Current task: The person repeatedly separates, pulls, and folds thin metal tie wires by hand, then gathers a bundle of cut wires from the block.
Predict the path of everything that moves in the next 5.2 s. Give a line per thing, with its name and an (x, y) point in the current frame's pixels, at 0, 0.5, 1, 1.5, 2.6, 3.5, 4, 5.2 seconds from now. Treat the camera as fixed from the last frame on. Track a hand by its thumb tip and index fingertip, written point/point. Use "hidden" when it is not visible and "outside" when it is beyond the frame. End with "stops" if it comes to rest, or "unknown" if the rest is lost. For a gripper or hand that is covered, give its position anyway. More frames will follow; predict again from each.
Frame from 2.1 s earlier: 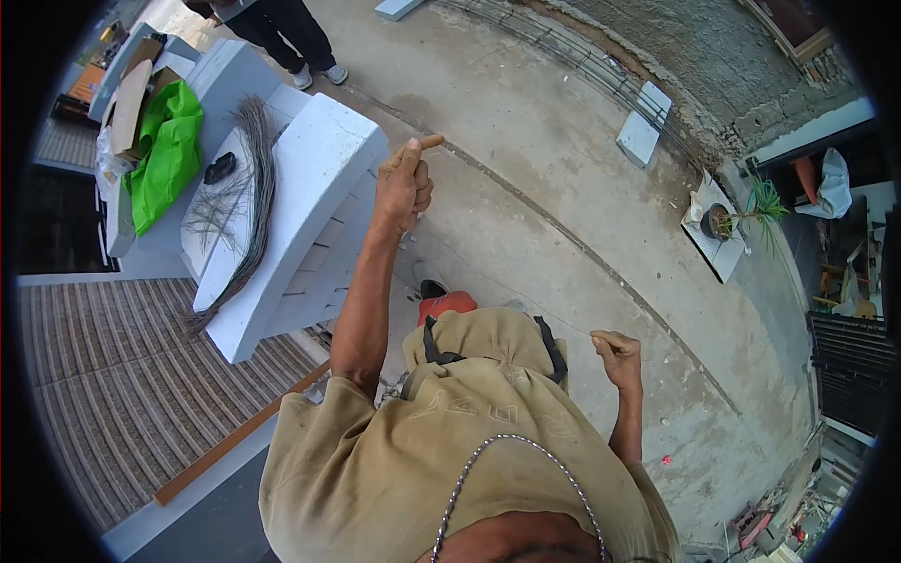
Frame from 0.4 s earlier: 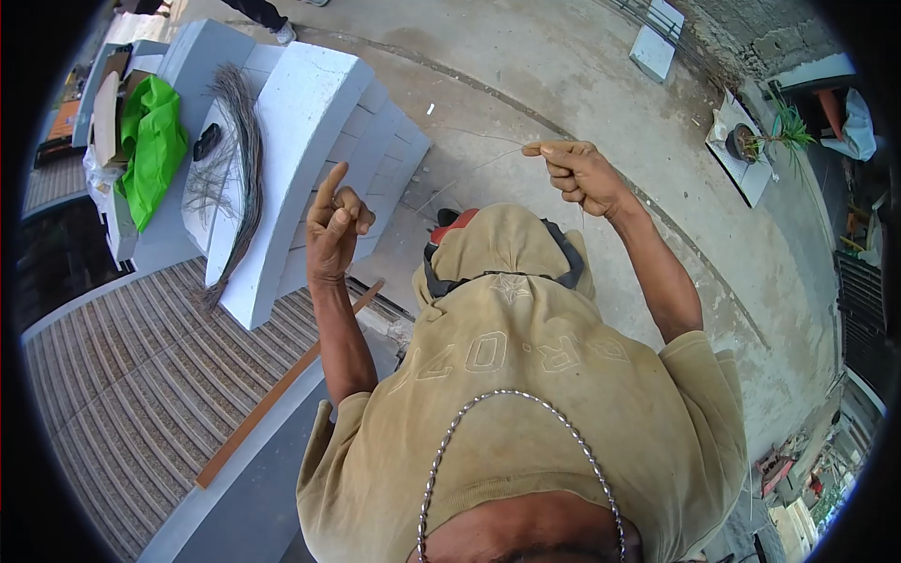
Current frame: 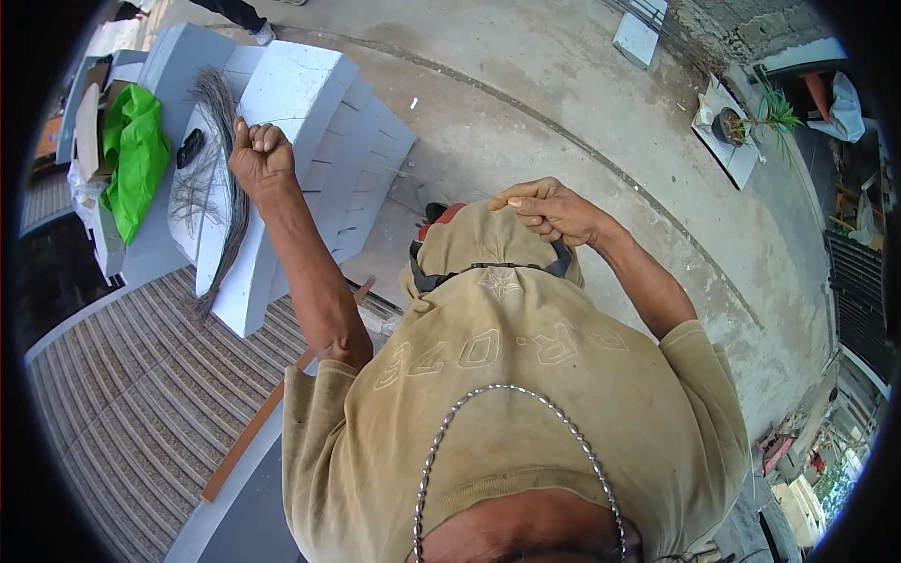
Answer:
thin metal tie wire: (373, 166) (384, 118) (387, 113) (321, 112) (360, 168) (481, 182) (461, 273) hidden
left hand: (237, 123)/(239, 119) (288, 69)/(313, 60) (278, 79)/(328, 53) (204, 118)/(252, 70) (265, 122)/(294, 122) (464, 213)/(449, 238) (400, 271)/(386, 263) (201, 238)/(204, 238)
right hand: (509, 204)/(493, 208) (503, 204)/(492, 216) (483, 203)/(472, 208) (462, 180)/(454, 189) (478, 208)/(479, 199) (498, 223)/(479, 175) (483, 264)/(535, 274) (244, 163)/(232, 159)

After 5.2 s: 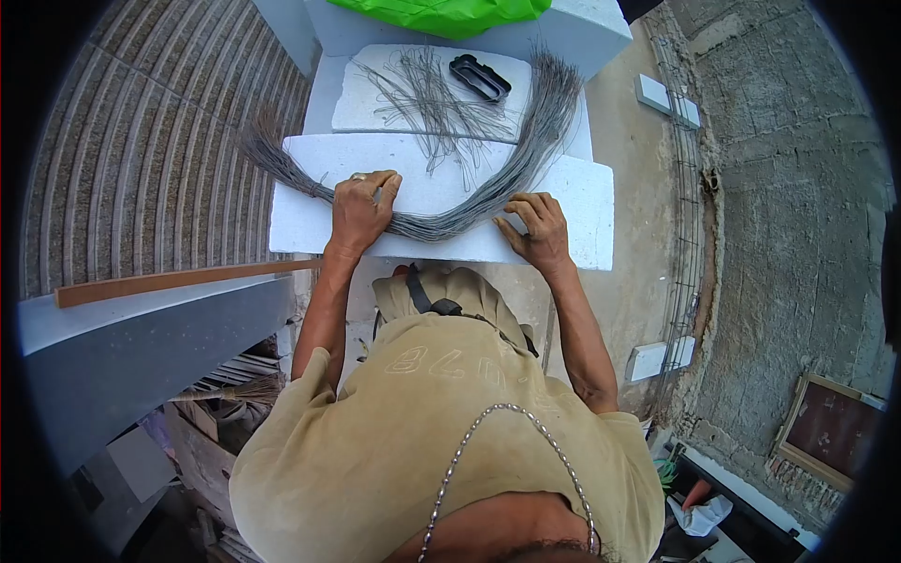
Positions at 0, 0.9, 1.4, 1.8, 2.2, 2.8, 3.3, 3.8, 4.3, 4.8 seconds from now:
thin metal tie wire: hidden (647, 367) (616, 441) (567, 449) (524, 459) (520, 455) (556, 494) (539, 489) (538, 486) (530, 494)
left hand: (396, 179)/(393, 174) (395, 187)/(381, 209) (555, 343)/(556, 316) (638, 397)/(651, 384) (599, 356)/(611, 329) (532, 371)/(547, 351) (533, 490)/(547, 485) (512, 485)/(519, 480) (518, 486)/(527, 474) (528, 497)/(529, 491)
right hand: (504, 217)/(509, 205) (661, 377)/(669, 388) (655, 499)/(648, 500) (542, 477)/(546, 476) (537, 504)/(541, 504) (540, 507)/(544, 507) (558, 503)/(563, 509) (557, 489)/(561, 495) (550, 490)/(554, 493) (533, 496)/(540, 496)

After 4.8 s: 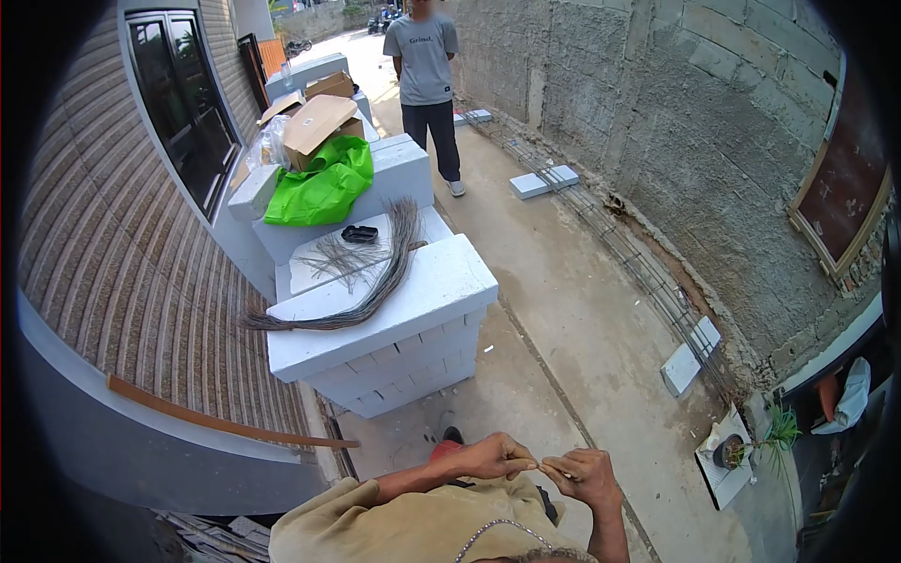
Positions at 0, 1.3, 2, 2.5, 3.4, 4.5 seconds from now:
thin metal tie wire: (539, 466) (529, 447) (542, 436) (542, 431) (571, 399) (532, 396)
left hand: (532, 465)/(538, 465) (527, 451)/(528, 451) (475, 437)/(484, 442) (437, 416)/(453, 407) (523, 409)/(533, 407) (523, 322)/(535, 328)
right hand: (547, 469)/(552, 464) (513, 461)/(530, 427) (605, 442)/(602, 437) (641, 443)/(639, 439) (609, 414)/(608, 404) (537, 427)/(535, 418)

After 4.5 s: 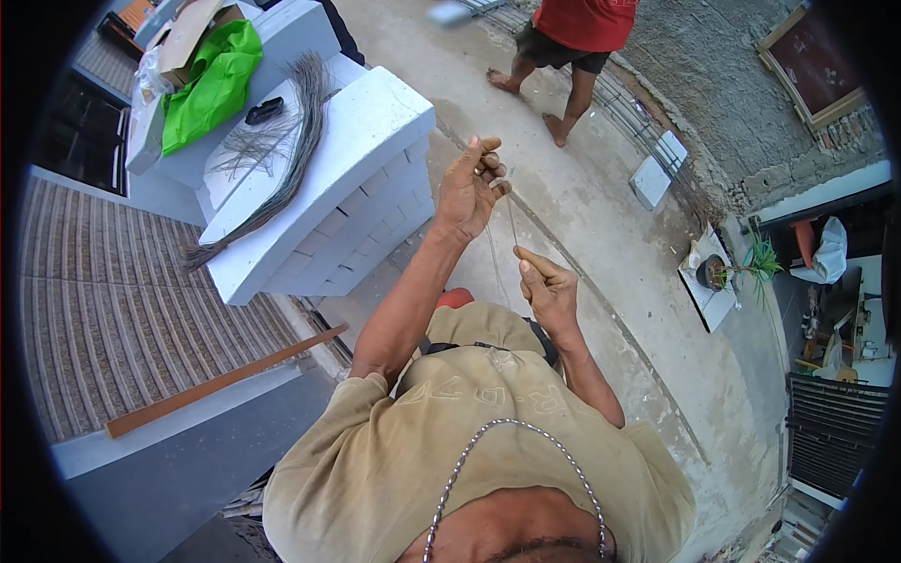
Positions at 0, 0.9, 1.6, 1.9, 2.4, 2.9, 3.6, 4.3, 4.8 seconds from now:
thin metal tie wire: (507, 225) (465, 232) (333, 172) (280, 156) hidden hidden hidden hidden hidden
thin metal tie wire: hidden hidden hidden hidden hidden (330, 115) (446, 34) (408, 85) (478, 153)
left hand: (474, 135)/(491, 141) (405, 165)/(411, 141) (250, 155)/(286, 144) (207, 146)/(233, 129) (217, 199)/(221, 203) (230, 203)/(234, 218) (231, 206)/(235, 223) (322, 154)/(323, 146) (427, 49)/(448, 55)
right hand: (521, 263)/(516, 251) (480, 247)/(471, 247) (378, 195)/(382, 207) (318, 173)/(320, 183) (309, 121)/(317, 111) (323, 127)/(333, 134) outside outside (544, 174)/(531, 178)

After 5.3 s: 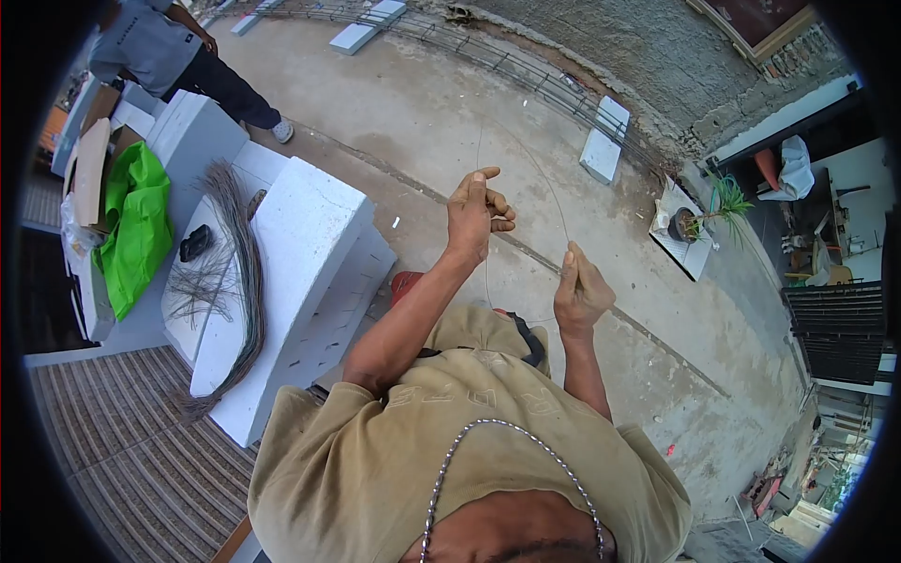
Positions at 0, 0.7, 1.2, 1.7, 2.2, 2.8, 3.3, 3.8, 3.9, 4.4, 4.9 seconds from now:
thin metal tie wire: (507, 267) (488, 178) (436, 202) (387, 220) (359, 230) (379, 257) (455, 256) (420, 238) (429, 254) (403, 324) (201, 298)
left hand: (479, 171)/(498, 171) (471, 202)/(482, 190) (424, 228)/(436, 217) (358, 173)/(388, 167) (245, 162)/(266, 149) (347, 175)/(368, 174) (427, 271)/(438, 278) (402, 253)/(411, 269) (406, 263)/(414, 279) (368, 343)/(369, 331) (209, 305)/(215, 299)
right hand: (573, 259)/(577, 250) (527, 194)/(533, 166) (449, 163)/(452, 133) (384, 193)/(395, 134) (419, 287)/(425, 290) (438, 310)/(439, 316) (482, 253)/(493, 238) (455, 225)/(464, 184) (438, 249)/(429, 211) (430, 332)/(466, 337) (468, 208)/(461, 226)

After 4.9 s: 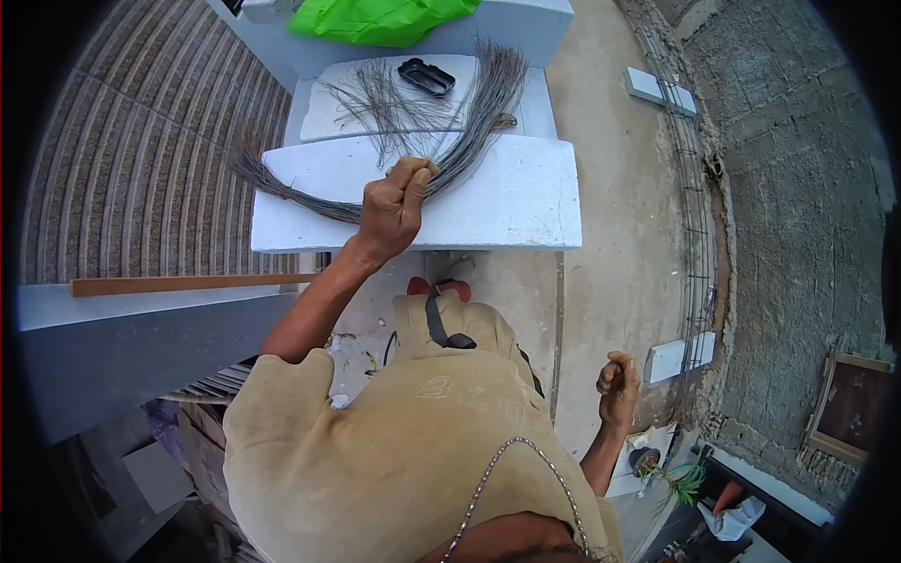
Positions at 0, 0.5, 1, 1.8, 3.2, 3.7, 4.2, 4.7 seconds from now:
thin metal tie wire: (422, 155) (387, 109) hidden hidden hidden hidden hidden hidden
thin metal tie wire: hidden hidden hidden (410, 220) (671, 408) (605, 302) (568, 260) (554, 273)
left hand: (425, 173)/(431, 173) (388, 118)/(379, 110) (399, 198)/(392, 191) (367, 195)/(367, 198) (671, 399)/(667, 410) (600, 112)/(614, 123) (587, 50)/(591, 58) (598, 103)/(597, 102)
right hand: (629, 358)/(609, 356) (553, 333)/(552, 337) (472, 267)/(475, 250) (411, 237)/(416, 230) (665, 419)/(673, 391) (616, 382)/(614, 358) (576, 365)/(558, 358) (541, 394)/(535, 381)

